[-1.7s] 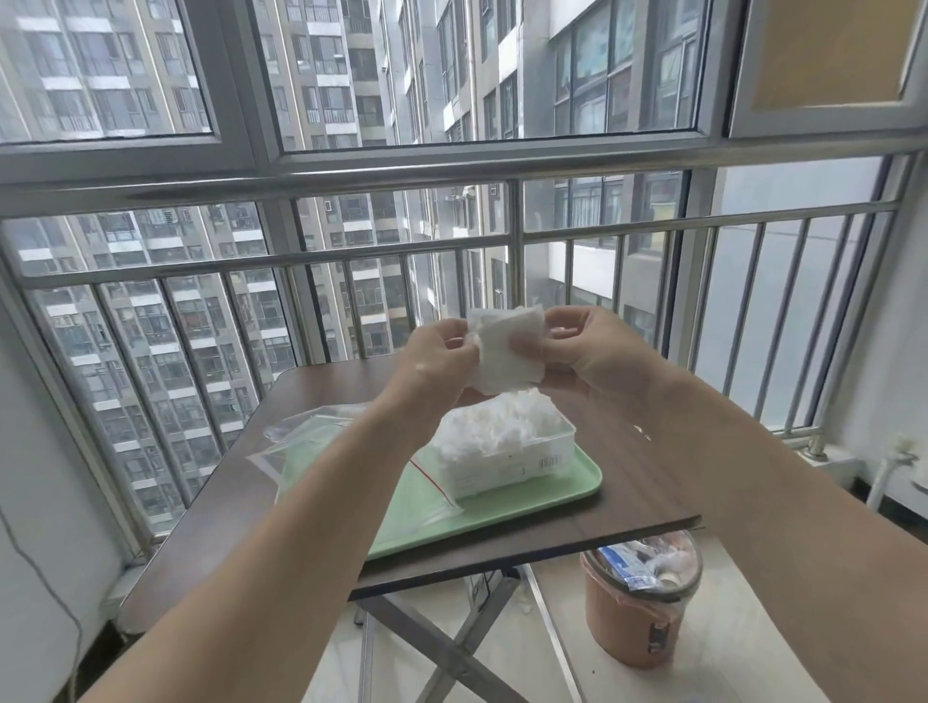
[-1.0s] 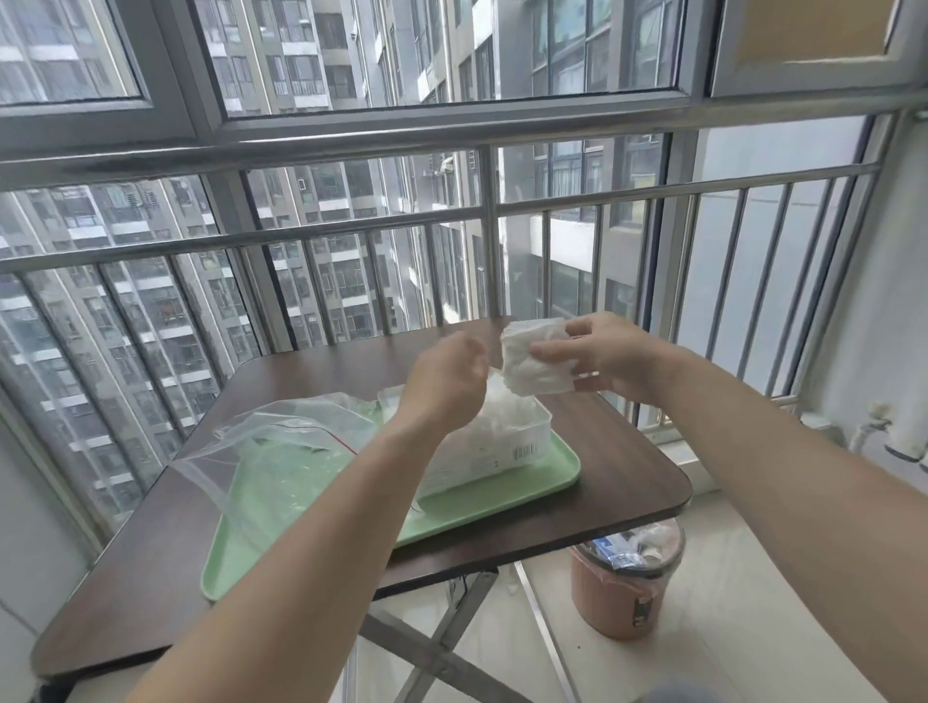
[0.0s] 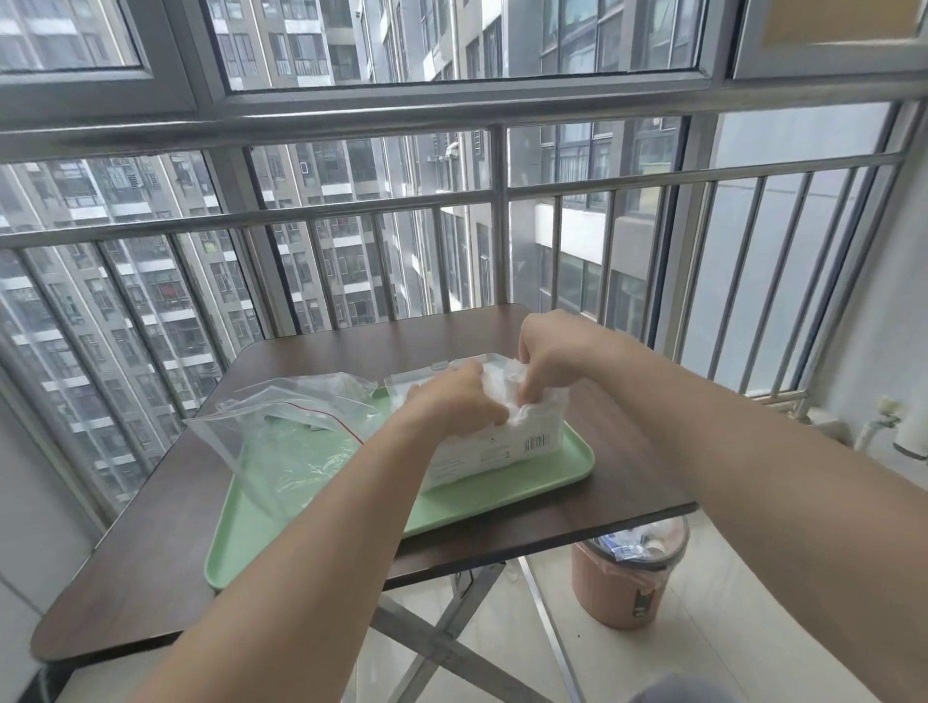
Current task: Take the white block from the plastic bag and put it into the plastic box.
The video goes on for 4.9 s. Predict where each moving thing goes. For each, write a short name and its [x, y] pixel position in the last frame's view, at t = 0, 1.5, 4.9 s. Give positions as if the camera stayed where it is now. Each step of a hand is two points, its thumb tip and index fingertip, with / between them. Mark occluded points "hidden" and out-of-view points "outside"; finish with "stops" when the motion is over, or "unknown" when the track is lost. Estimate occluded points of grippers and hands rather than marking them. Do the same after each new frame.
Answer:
clear plastic zip bag: [290, 439] [290, 439] [274, 450]
left hand: [501, 417]/[481, 373] [489, 409]/[478, 378] [271, 418]/[281, 437]
right hand: [522, 405]/[546, 379] [502, 419]/[516, 396] [312, 464]/[285, 483]

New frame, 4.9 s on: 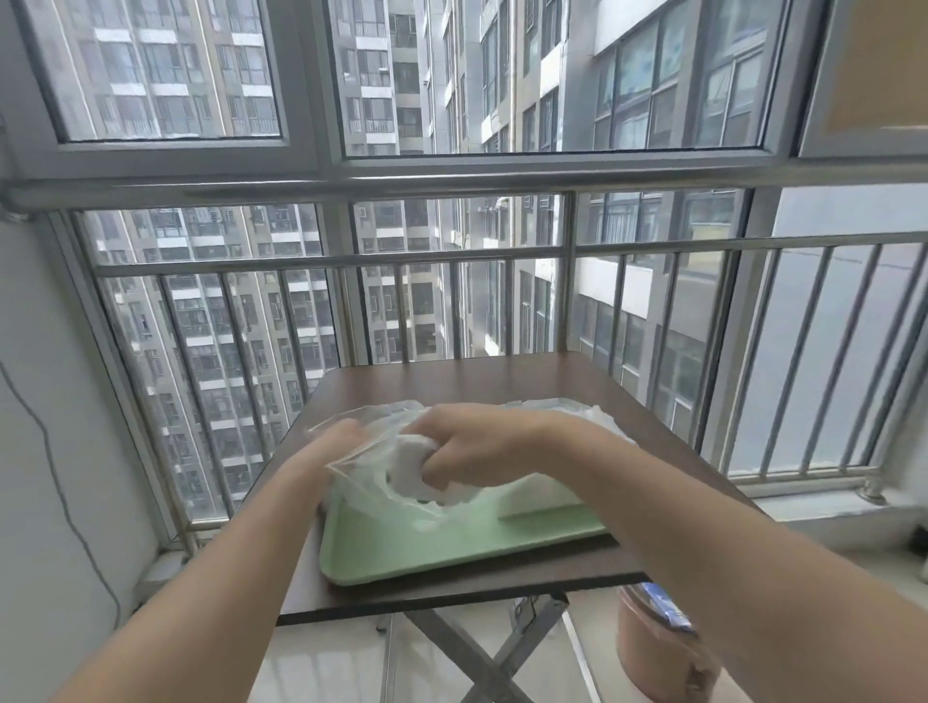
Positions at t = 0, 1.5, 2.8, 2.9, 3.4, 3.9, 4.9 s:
white soft block: [413, 465] [659, 414] [606, 427] [604, 427] [604, 419] [599, 430] hidden
clear plastic zip bag: [374, 464] [402, 445] stops
left hand: [368, 436]/[374, 454] [621, 478]/[643, 450] [590, 478]/[587, 452] [598, 474]/[589, 446] [616, 476]/[622, 461] [597, 471]/[598, 471] [586, 450]/[593, 450]
right hand: [435, 474]/[414, 487] [669, 408]/[661, 401] [611, 439]/[606, 414] [606, 438]/[605, 411] [601, 438]/[609, 419] [607, 450]/[620, 443] [607, 449]/[620, 453]

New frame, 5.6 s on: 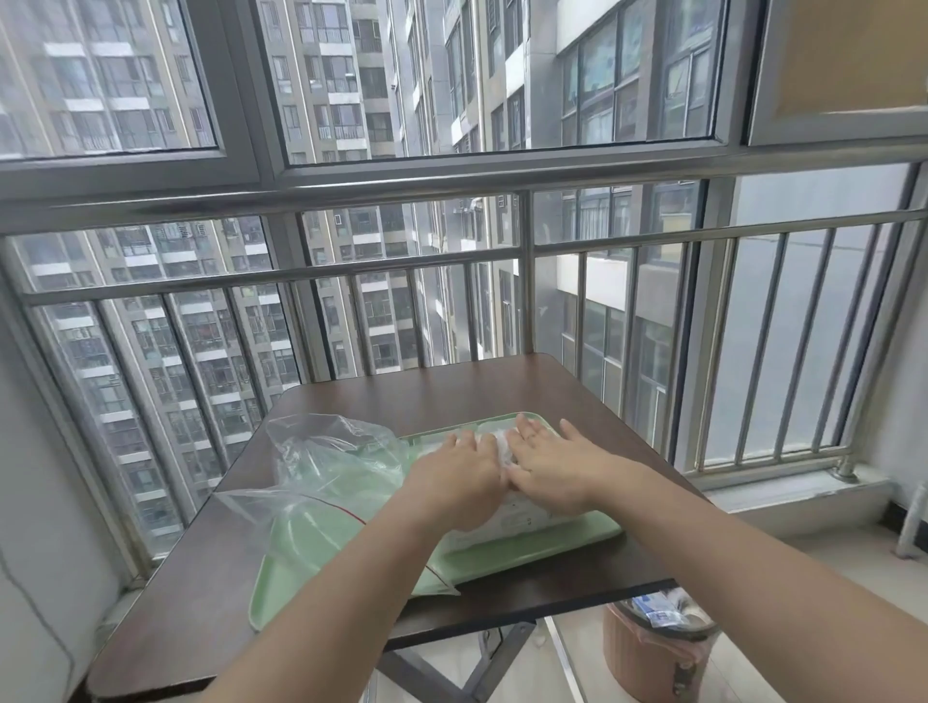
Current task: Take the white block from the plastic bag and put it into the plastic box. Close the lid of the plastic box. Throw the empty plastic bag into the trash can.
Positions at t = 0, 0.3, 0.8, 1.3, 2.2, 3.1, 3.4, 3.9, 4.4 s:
clear plastic box with hinged lid: [505, 500] [505, 500] [508, 472] [504, 464] [515, 477] [512, 478] [495, 466] [502, 465] [502, 465]
clear plastic zip bag: [319, 481] [319, 481] [319, 481] [319, 481] [319, 481] [319, 481] [319, 481] [327, 495] [277, 499]
left hand: [496, 472]/[480, 457] [487, 456]/[487, 457] [421, 452]/[425, 465] [395, 444]/[433, 423] [450, 487]/[446, 421] [460, 496]/[485, 439] [444, 474]/[457, 440] [349, 425]/[365, 393] [193, 515]/[245, 454]
right hand: [509, 461]/[511, 424] [513, 460]/[520, 422] [567, 428]/[574, 446] [565, 431]/[548, 410] [558, 464]/[547, 416] [555, 499]/[543, 444] [530, 503]/[534, 413] [416, 466]/[401, 425] [348, 409]/[356, 364]

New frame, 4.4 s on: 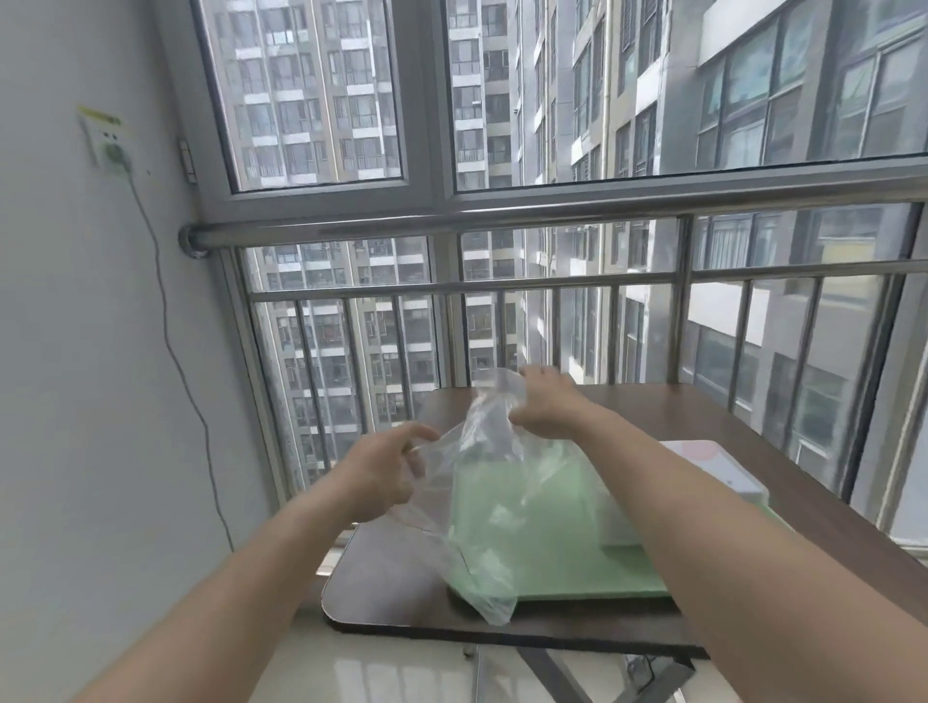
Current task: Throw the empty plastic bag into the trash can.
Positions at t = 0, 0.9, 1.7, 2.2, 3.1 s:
clear plastic zip bag: [481, 486] [615, 388] outside outside [906, 679]
left hand: [397, 487]/[437, 442] [526, 401]/[522, 377] outside outside [903, 680]/[863, 649]
right hand: [521, 415]/[524, 374] [693, 303]/[720, 268] outside outside outside

